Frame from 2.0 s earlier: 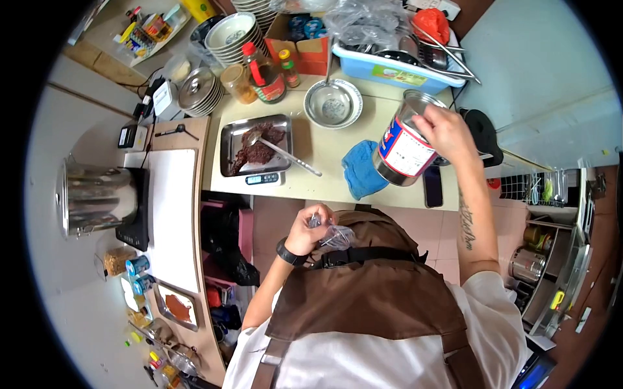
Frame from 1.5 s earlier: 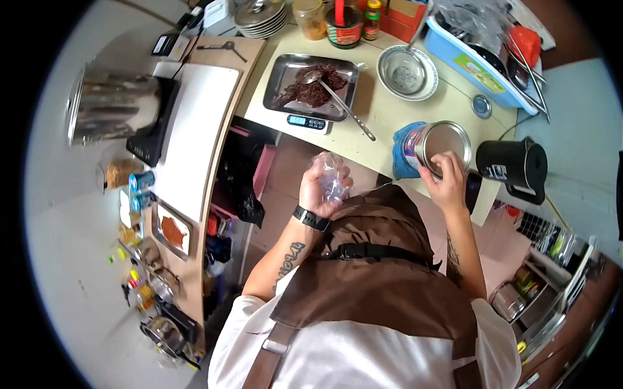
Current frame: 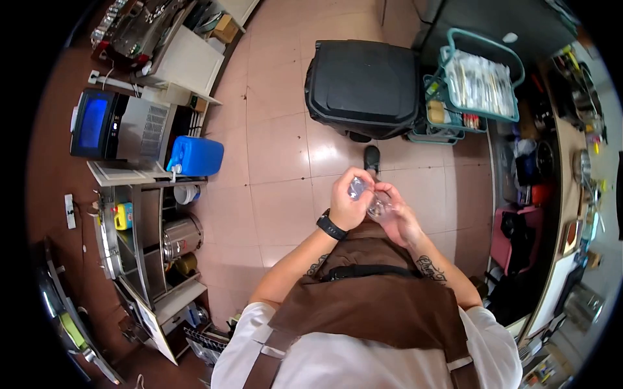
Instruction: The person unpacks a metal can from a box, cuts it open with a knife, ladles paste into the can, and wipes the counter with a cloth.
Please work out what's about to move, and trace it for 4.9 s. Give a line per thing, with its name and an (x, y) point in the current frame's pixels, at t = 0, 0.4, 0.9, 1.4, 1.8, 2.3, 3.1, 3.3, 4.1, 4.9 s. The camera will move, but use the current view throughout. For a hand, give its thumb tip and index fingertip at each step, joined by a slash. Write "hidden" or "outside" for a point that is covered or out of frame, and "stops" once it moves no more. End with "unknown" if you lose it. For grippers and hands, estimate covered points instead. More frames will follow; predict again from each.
crumpled clear plastic wrap: (371, 198) (317, 109) (376, 98) hidden hidden hidden hidden hidden hidden hidden
left hand: (371, 190)/(370, 184) (316, 100)/(317, 104) (324, 98)/(318, 100) (323, 180)/(321, 185) (313, 201)/(314, 193) (358, 181)/(357, 176) (499, 287)/(496, 283) (506, 319)/(504, 316) (486, 319)/(485, 315) (497, 330)/(496, 327)
right hand: (397, 204)/(374, 184) (313, 122)/(306, 108) (375, 103)/(380, 88) (373, 94)/(376, 97) (399, 125)/(397, 127) (406, 276)/(398, 273) (445, 368)/(442, 370) outside outside outside

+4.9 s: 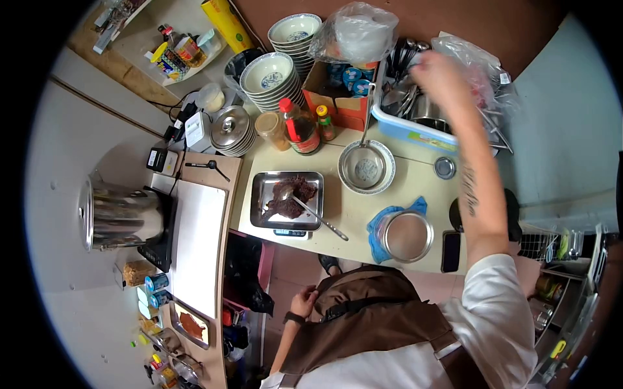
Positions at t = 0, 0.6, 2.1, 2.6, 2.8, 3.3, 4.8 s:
round metal can lid: (407, 236) (407, 236) (407, 236) (407, 236) (407, 236) (407, 236) (353, 223)
kitchen knife: hidden (434, 228) (444, 232) (447, 233) (446, 232) (441, 235) hidden
left hand: (314, 292)/(313, 288) (361, 248)/(365, 233) (403, 262)/(419, 212) (403, 263)/(421, 214) (401, 263)/(423, 214) (401, 263)/(418, 212) (315, 234)/(356, 202)
right hand: (423, 75)/(425, 71) (442, 276)/(446, 254) (432, 261)/(426, 266) (428, 260)/(420, 263) (430, 259)/(423, 264) (437, 259)/(427, 265) (385, 88)/(382, 91)

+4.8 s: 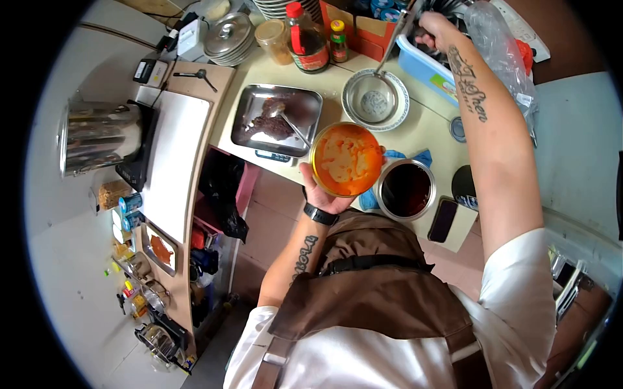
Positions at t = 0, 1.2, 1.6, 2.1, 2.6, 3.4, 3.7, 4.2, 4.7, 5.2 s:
round metal can lid: (347, 159) (343, 180) (319, 203) (442, 124) (429, 156) (427, 152) stops
long-handled metal ladle: (291, 124) (291, 124) (291, 124) (291, 124) (291, 124) (291, 124) (290, 126) (283, 123) (443, 159) (469, 153)
left hand: (295, 163)/(357, 134) (320, 186)/(331, 181) (294, 213)/(306, 203) (420, 105)/(429, 111) (433, 132)/(430, 142) (294, 225)/(294, 222) (276, 240)/(276, 235) (271, 215)/(271, 207) (348, 186)/(351, 178) (378, 154)/(390, 153)
right hand: (421, 21)/(416, 23) (442, 169)/(434, 171) (457, 181)/(445, 183) (460, 221)/(449, 221) (455, 260)/(441, 258) (328, 197)/(330, 169) (323, 162)/(323, 139) (318, 162)/(319, 156) (447, 218)/(440, 217) (444, 186)/(439, 184)

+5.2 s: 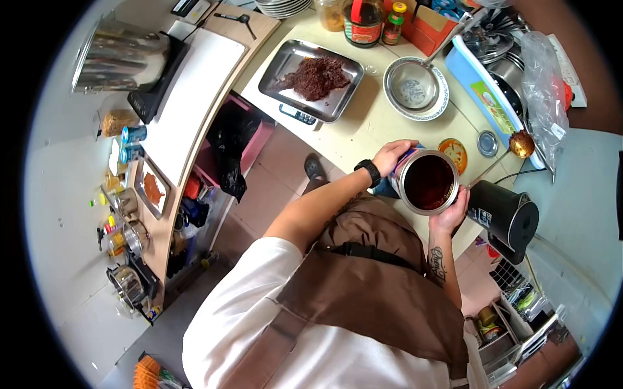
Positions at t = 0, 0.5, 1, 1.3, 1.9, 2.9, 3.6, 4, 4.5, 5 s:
large metal can with label: (424, 180) (406, 184) (282, 155) (233, 146) (217, 140) (253, 99) (263, 86) (260, 77) (258, 69) (249, 80)
long-handled metal ladle: (497, 164) (483, 145) (307, 42) (224, 32) (201, 17) (198, 65) (206, 70) (211, 54) (259, 41) (312, 83)
left hand: (408, 140)/(418, 143) (388, 137)/(400, 149) (263, 115)/(282, 124) (223, 105)/(241, 120) (204, 88)/(214, 100) (224, 84)/(236, 85) (221, 75)/(234, 74) (218, 73)/(232, 70) (218, 68)/(234, 64) (214, 76)/(228, 70)
right hand: (464, 190)/(459, 187) (462, 180)/(452, 180) (320, 100)/(300, 104) (238, 71)/(223, 77) (214, 51)/(203, 60) (248, 101)/(230, 74) (235, 66)/(244, 70) (243, 41)/(255, 45) (314, 35)/(320, 41) (343, 128)/(337, 104)

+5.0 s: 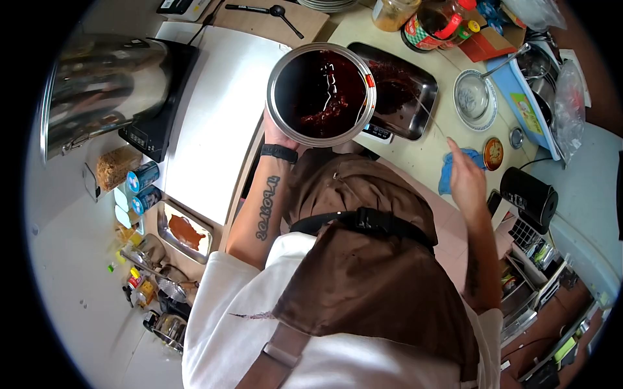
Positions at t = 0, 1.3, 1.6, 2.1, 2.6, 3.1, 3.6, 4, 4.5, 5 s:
large metal can with label: (321, 95) (309, 110) (318, 111) (342, 107) (350, 119) (344, 101) (330, 102) hidden hidden hidden
long-handled metal ladle: (432, 119) (435, 120) (449, 119) (398, 149) (406, 158) (445, 123) (442, 112) (434, 107) (431, 129) (438, 116)
left hand: (273, 92)/(292, 84) (274, 108)/(295, 99) (278, 102)/(300, 93) (289, 100)/(311, 94) (292, 100)/(315, 98) (289, 90)/(310, 86) (283, 92)/(303, 83) unknown
right hand: (457, 163)/(452, 140) (456, 178)/(455, 160) (468, 186)/(465, 166) (471, 223)/(450, 186) (482, 189)/(459, 177) (529, 183)/(511, 161) (467, 163)/(465, 140) (456, 172)/(455, 149) (453, 184)/(451, 164) (457, 173)/(457, 155)

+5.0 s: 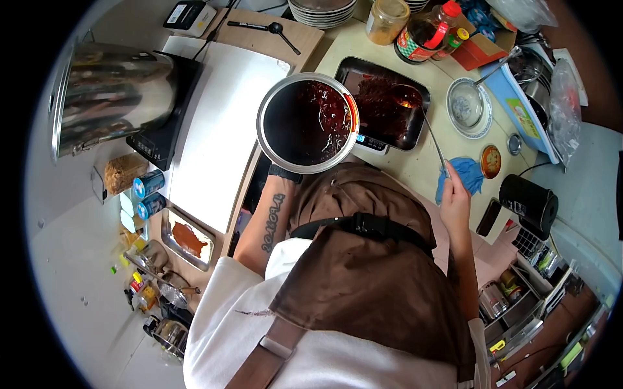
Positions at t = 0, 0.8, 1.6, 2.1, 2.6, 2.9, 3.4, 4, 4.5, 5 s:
round metal can lid: (491, 161) (491, 161) (494, 163) (518, 178) (511, 169) (504, 161) (520, 174) (509, 176) (494, 152) (488, 143)
long-handled metal ladle: (427, 124) (395, 125) (405, 133) stops
right hand: (449, 181)/(449, 163) (422, 170)/(423, 150) (492, 181)/(490, 179) (517, 196)/(516, 203) (510, 186)/(507, 192) (502, 182)/(498, 179) (522, 191)/(519, 195) (514, 220)/(516, 219) (518, 153)/(502, 152) (500, 151)/(499, 153)

